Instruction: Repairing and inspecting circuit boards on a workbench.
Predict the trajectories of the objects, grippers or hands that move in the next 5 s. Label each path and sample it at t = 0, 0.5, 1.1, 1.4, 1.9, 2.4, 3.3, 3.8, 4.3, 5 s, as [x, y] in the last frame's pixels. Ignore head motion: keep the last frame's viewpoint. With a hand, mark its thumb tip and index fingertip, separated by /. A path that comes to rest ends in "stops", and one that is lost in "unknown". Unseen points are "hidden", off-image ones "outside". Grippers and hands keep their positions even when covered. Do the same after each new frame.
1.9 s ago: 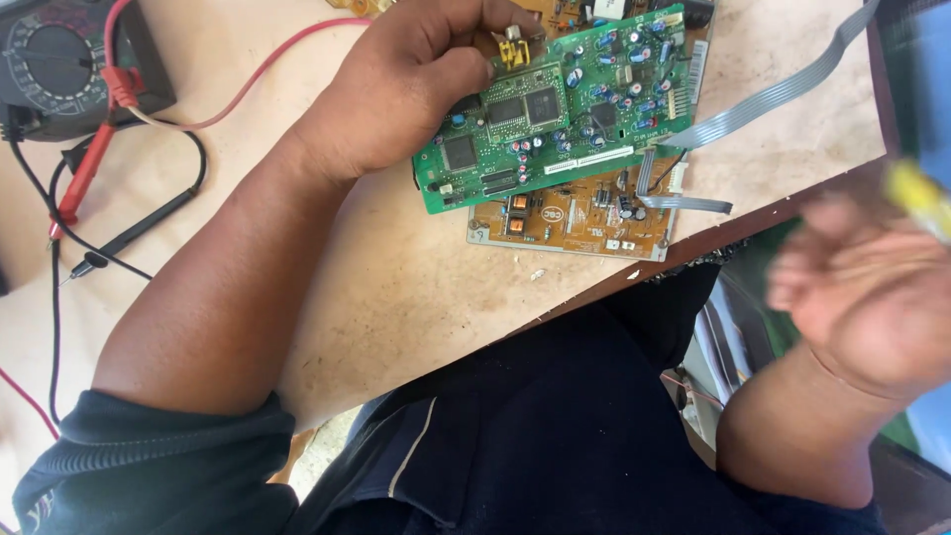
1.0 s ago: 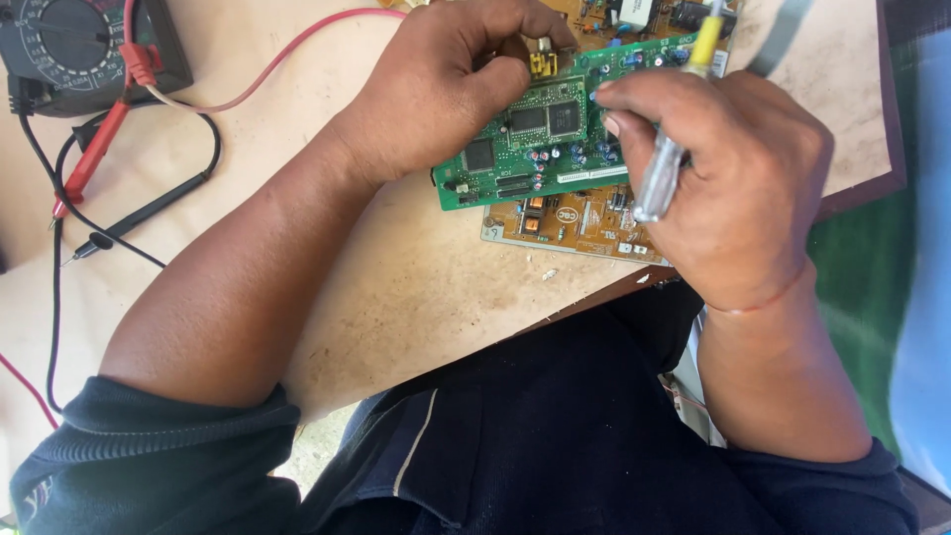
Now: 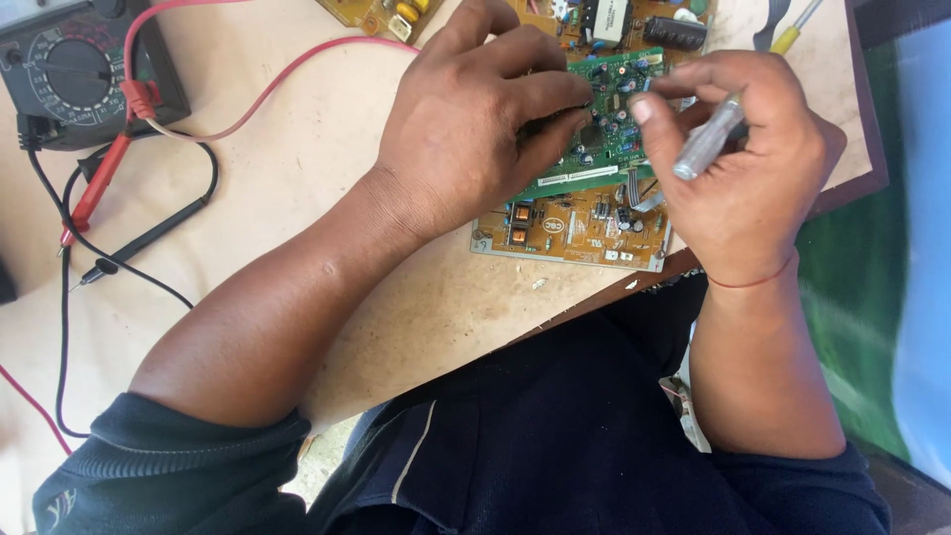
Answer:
green circuit board with ribbon cable: [571, 134] [573, 128] [573, 131] [564, 111] [568, 111] [581, 152] [542, 95] hidden hidden [385, 35]
clear and yellow tester screwdriver: [755, 80] [785, 83] [800, 94] [840, 119] [896, 145] [887, 142] [936, 149] [824, 155] [861, 146] [741, 133]
left hand: [563, 117]/[573, 94] [536, 119]/[545, 103] [564, 193]/[628, 35] [556, 178]/[614, 3] [584, 180]/outside [555, 93]/[600, 123] [476, 40]/[534, 34] unknown
right hand: [647, 103]/[693, 72] [703, 102]/[729, 66] [693, 119]/[744, 81] [711, 134]/[777, 90] [762, 151]/[847, 114] [738, 171]/[857, 99] [792, 137]/[950, 78] [715, 176]/[830, 98] [896, 159]/[865, 117] [667, 131]/[686, 104]

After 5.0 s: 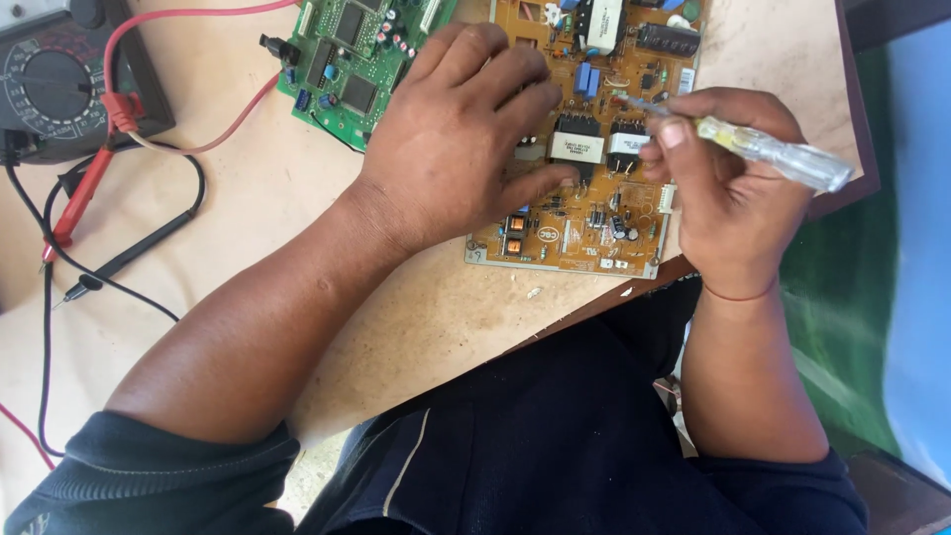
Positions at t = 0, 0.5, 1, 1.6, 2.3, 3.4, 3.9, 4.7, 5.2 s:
clear and yellow tester screwdriver: [733, 138] [701, 146] [678, 174] [679, 168] [677, 167] [687, 168] [687, 169] [690, 162] [679, 159]
left hand: [565, 163]/[548, 92] [556, 163]/[540, 92] [549, 177]/[532, 85] stops
right hand: [659, 135]/[679, 109] [634, 127]/[663, 114] [618, 139]/[643, 129] [621, 137]/[649, 133] [621, 137]/[644, 133] [624, 139]/[651, 138] [622, 142]/[650, 141] [626, 137]/[653, 133] [617, 137]/[647, 127]

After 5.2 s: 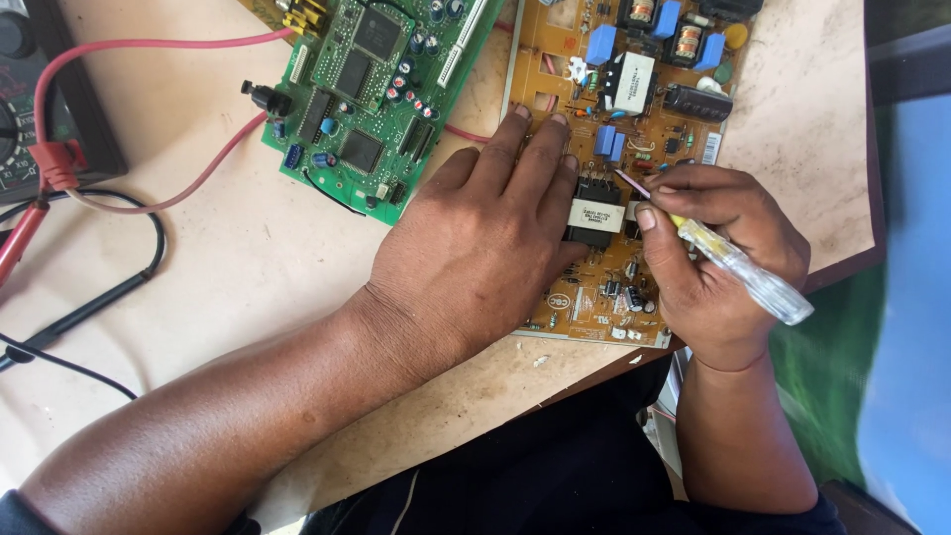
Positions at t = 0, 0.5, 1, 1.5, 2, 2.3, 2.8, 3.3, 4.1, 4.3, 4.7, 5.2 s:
clear and yellow tester screwdriver: [707, 242] [711, 246] [709, 238] [692, 246] [682, 251] [686, 251] [684, 252] [685, 243] [679, 241] [687, 240] [681, 242] [674, 237]
right hand: [640, 207]/[676, 205] [641, 211]/[673, 211] [639, 208]/[673, 203] [633, 200]/[672, 203] [623, 202]/[651, 204] [625, 204]/[650, 207] [620, 205]/[649, 208] [625, 200]/[649, 202] stops

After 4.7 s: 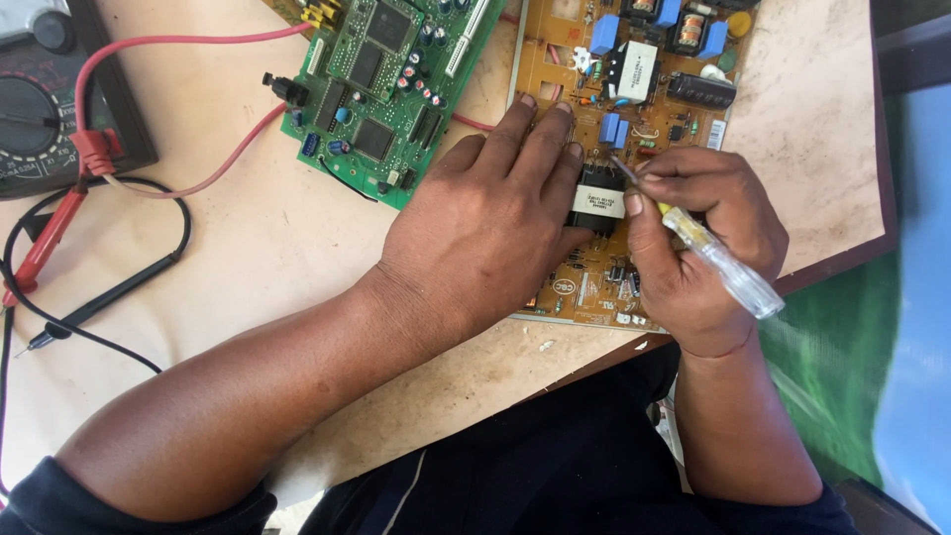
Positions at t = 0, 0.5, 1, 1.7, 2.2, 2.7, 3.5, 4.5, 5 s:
clear and yellow tester screwdriver: [691, 233] [685, 228] [693, 235] [691, 238] [682, 232] [678, 230] [672, 230] [675, 223] [677, 219]

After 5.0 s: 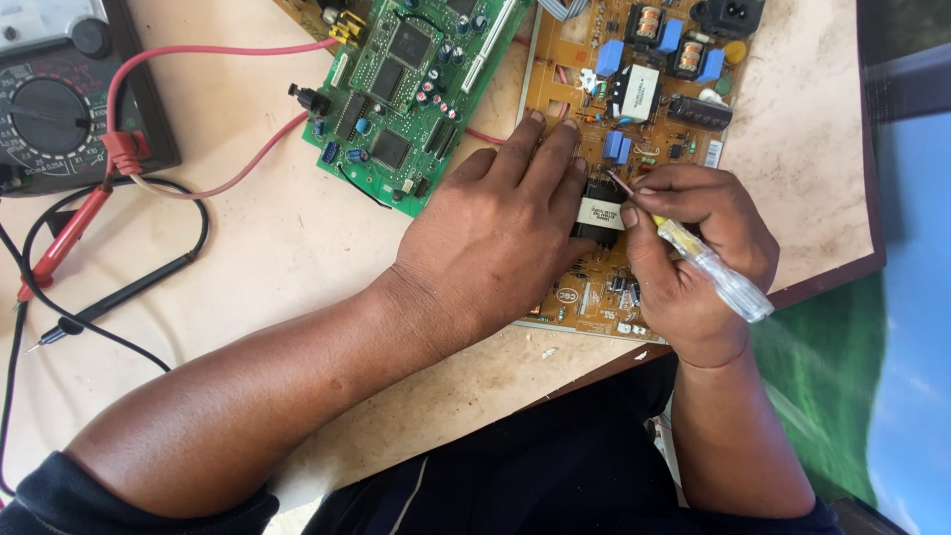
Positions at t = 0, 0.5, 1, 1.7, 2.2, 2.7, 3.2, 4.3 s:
clear and yellow tester screwdriver: [684, 241] [684, 249] [688, 245] [699, 243] [697, 240] [712, 240] [707, 238] [711, 247]
right hand: [631, 208]/[653, 207] [630, 211]/[651, 211] [637, 207]/[657, 208] [639, 206]/[666, 208] [643, 204]/[671, 205] [647, 206]/[678, 206] [653, 202]/[683, 202] [654, 219]/[677, 214]

